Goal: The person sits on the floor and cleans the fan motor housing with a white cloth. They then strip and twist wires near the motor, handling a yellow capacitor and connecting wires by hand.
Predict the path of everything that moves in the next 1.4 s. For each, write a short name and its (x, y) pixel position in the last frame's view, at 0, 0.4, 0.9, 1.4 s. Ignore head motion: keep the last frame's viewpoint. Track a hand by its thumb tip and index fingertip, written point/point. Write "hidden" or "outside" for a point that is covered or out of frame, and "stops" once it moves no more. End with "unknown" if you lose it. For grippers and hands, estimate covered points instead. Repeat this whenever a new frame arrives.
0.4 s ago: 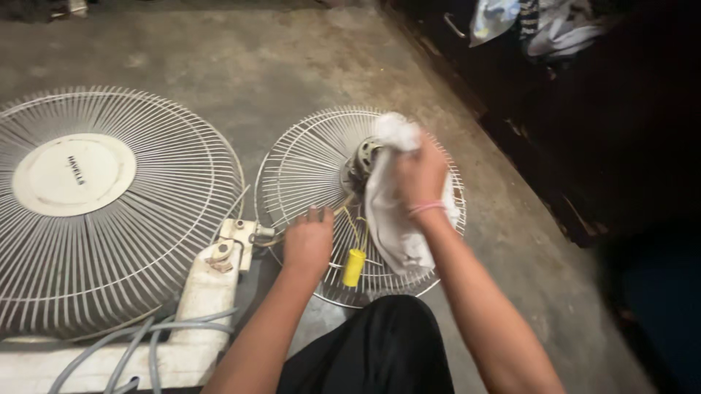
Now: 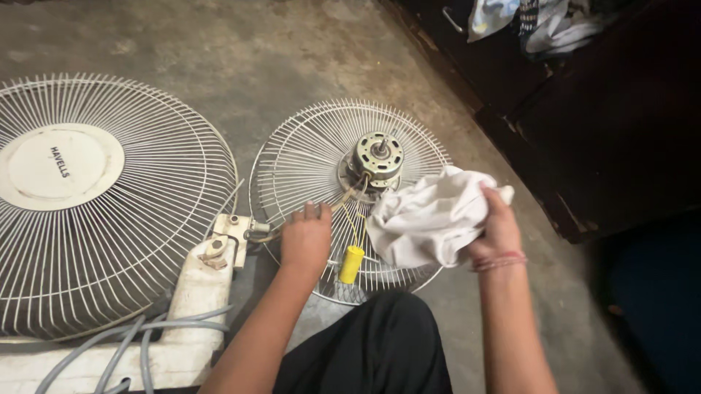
white cloth: (433, 219) (421, 224) (431, 241) (415, 207)
right hand: (484, 184)/(470, 176) (447, 235)/(434, 194) (460, 230)/(457, 206) (419, 159)/(406, 140)

